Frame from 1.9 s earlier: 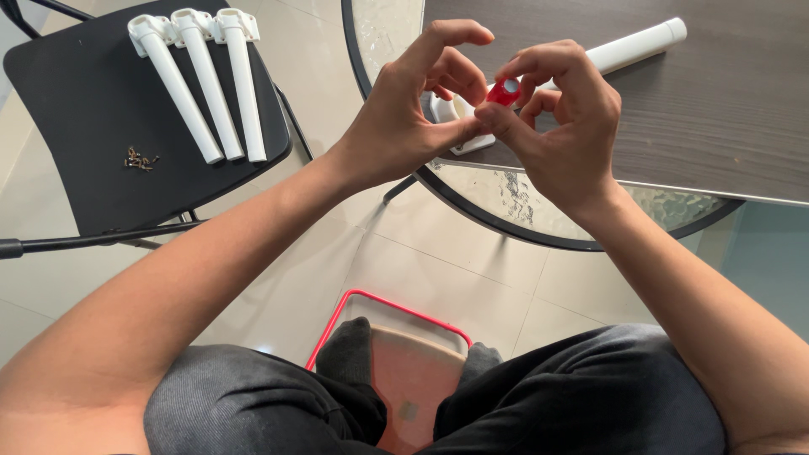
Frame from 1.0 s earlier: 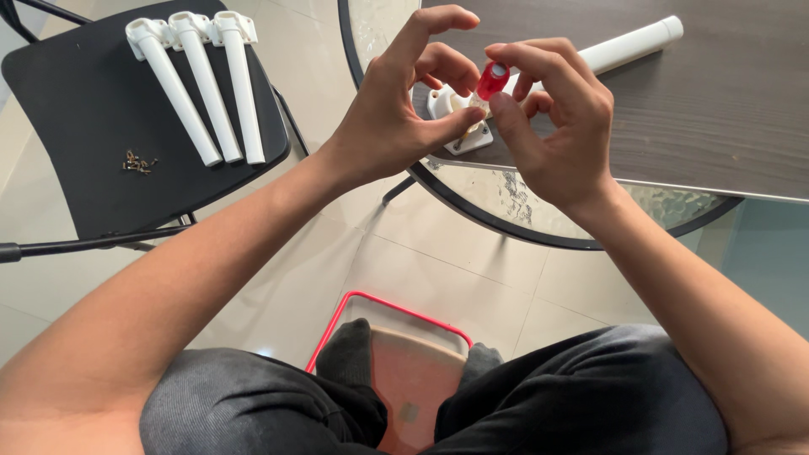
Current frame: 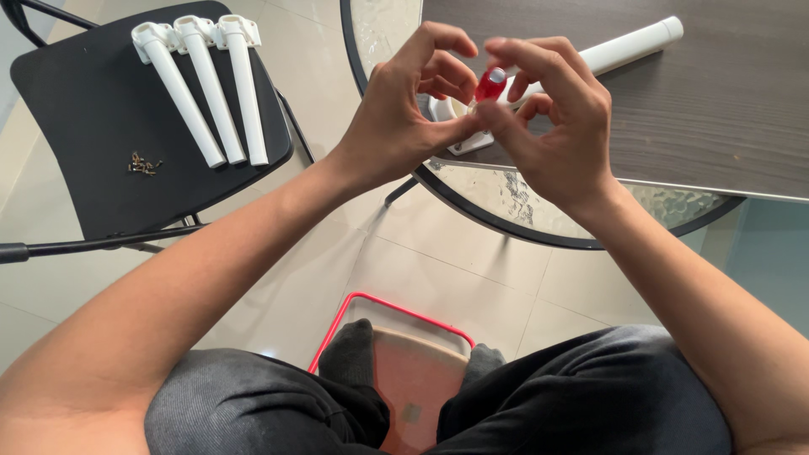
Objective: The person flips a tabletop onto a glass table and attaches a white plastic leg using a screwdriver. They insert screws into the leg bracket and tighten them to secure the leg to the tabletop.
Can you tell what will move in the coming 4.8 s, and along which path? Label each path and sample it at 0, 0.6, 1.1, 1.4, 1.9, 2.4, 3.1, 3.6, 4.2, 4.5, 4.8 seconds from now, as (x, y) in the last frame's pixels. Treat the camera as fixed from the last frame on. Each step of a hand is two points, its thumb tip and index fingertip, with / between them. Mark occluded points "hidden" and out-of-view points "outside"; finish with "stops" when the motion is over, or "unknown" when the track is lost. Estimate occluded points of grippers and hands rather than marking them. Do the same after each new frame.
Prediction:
red-handled screwdriver: (489, 87) (502, 76) (513, 63) (502, 45) (540, 27) (572, 70) (552, 76) (545, 90) (562, 98) (551, 62) (528, 64)
left hand: (493, 122)/(475, 53) (485, 115)/(480, 46) (484, 141)/(511, 65) (451, 124)/(469, 68) (457, 114)/(484, 44) (457, 152)/(460, 74) (479, 142)/(463, 52) (490, 140)/(468, 58) (482, 157)/(467, 63) (477, 147)/(458, 52) (490, 150)/(438, 62)
right hand: (483, 99)/(492, 59) (487, 89)/(495, 49) (488, 79)/(521, 29) (484, 68)/(488, 9) (542, 47)/outside (597, 75)/(608, 49) (561, 96)/(573, 54) (554, 116)/(571, 74) (574, 117)/(586, 83) (568, 81)/(575, 56) (521, 69)/(556, 62)

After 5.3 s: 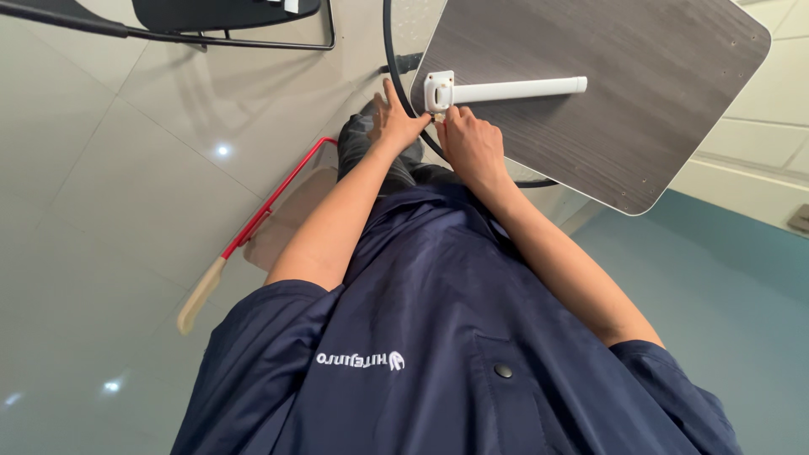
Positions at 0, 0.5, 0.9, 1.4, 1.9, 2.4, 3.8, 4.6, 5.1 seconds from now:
red-handled screwdriver: (440, 118) (441, 112) (432, 108) (444, 102) (458, 95) (470, 43) (482, 42) (472, 42) (373, 3)
dark wood-grain tabletop: (594, 78) (594, 78) (594, 78) (594, 78) (603, 57) (607, 45) outside stops
white plastic leg with bracket: (504, 90) (504, 90) (504, 90) (504, 90) (526, 71) (534, 33) outside stops
left hand: (430, 118)/(383, 76) (427, 115)/(383, 72) (422, 115)/(373, 74) (422, 93)/(392, 94) (439, 64)/(429, 60) (445, 4)/(447, 2) (429, 99)/(425, 61) (361, 97)/(353, 83) (286, 41)/(282, 39)
right hand: (438, 124)/(454, 121) (451, 125)/(456, 118) (438, 116)/(448, 116) (438, 110)/(451, 117) (454, 100)/(465, 89) (472, 55)/(481, 47) (471, 42)/(485, 31) (463, 36)/(479, 39) outside

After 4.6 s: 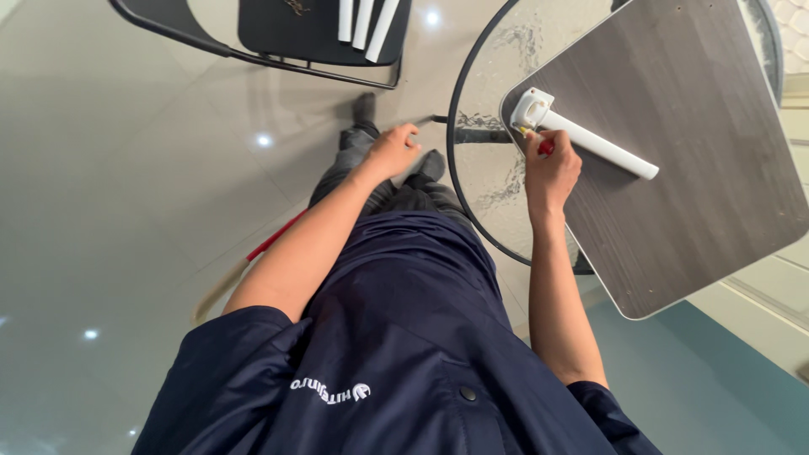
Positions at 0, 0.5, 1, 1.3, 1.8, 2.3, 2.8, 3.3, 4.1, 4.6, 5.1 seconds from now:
red-handled screwdriver: (536, 140) (464, 81) outside outside outside (407, 58) (519, 203) (507, 275) (574, 119) (567, 105) (568, 103)
small metal screw: hidden hidden hidden hidden hidden (383, 43) (519, 171) (523, 249) (557, 102) (542, 99) (539, 101)
left hand: (419, 146)/(416, 131) (369, 76)/(365, 73) (313, 23)/(310, 20) (308, 20)/(308, 18) (306, 26)/(306, 22) (362, 57)/(364, 49) (500, 118)/(517, 95) (501, 119)/(536, 82) (500, 123)/(534, 82) (498, 128)/(533, 85) (499, 128)/(532, 71)
right hand: (530, 133)/(542, 139) (466, 73)/(469, 76) outside outside outside (383, 45)/(386, 54) (519, 176)/(517, 175) (525, 249)/(522, 248) (558, 105)/(560, 104) (545, 104)/(548, 102) (541, 106)/(550, 109)

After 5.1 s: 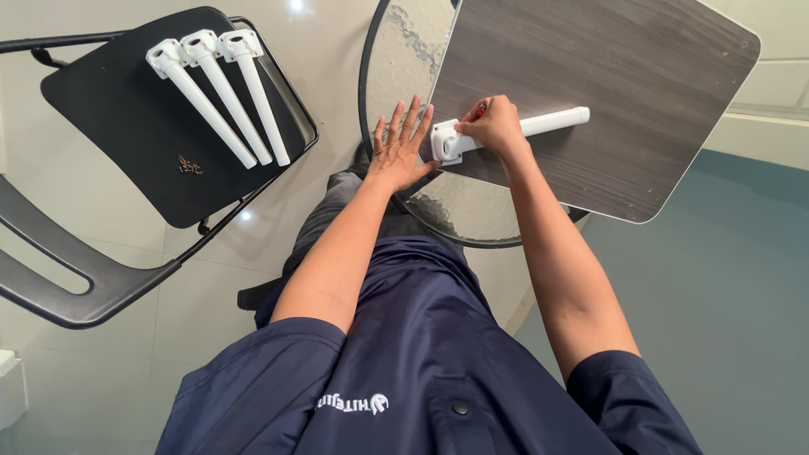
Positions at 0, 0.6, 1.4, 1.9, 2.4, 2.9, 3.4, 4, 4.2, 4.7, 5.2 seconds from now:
red-handled screwdriver: (480, 110) (486, 114) (504, 129) (495, 140) (487, 140) (480, 134) (473, 134) stops
right hand: (459, 129)/(469, 125) (463, 131)/(469, 126) (496, 112)/(495, 101) (493, 135)/(500, 128) (480, 140)/(489, 130) (479, 138)/(488, 131) (478, 132)/(495, 136) (475, 142)/(493, 142) (472, 134)/(490, 146) (474, 129)/(490, 139) (474, 128)/(491, 130)

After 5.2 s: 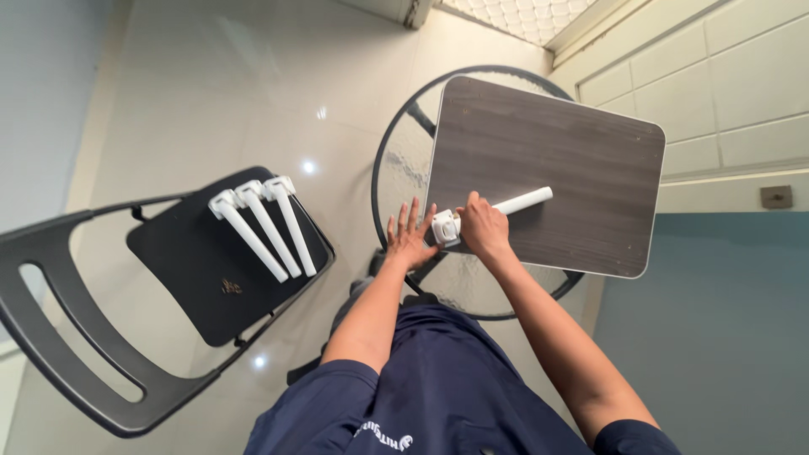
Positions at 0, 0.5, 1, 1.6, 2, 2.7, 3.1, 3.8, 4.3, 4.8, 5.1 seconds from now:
left hand: (442, 249)/(432, 206) (438, 249)/(440, 212) (431, 246)/(439, 210) stops
right hand: (458, 209)/(472, 208) (459, 215)/(467, 207) (455, 212)/(462, 204) (459, 216)/(463, 208) (452, 216)/(456, 213) (448, 208)/(458, 213) (463, 216)/(467, 209) stops

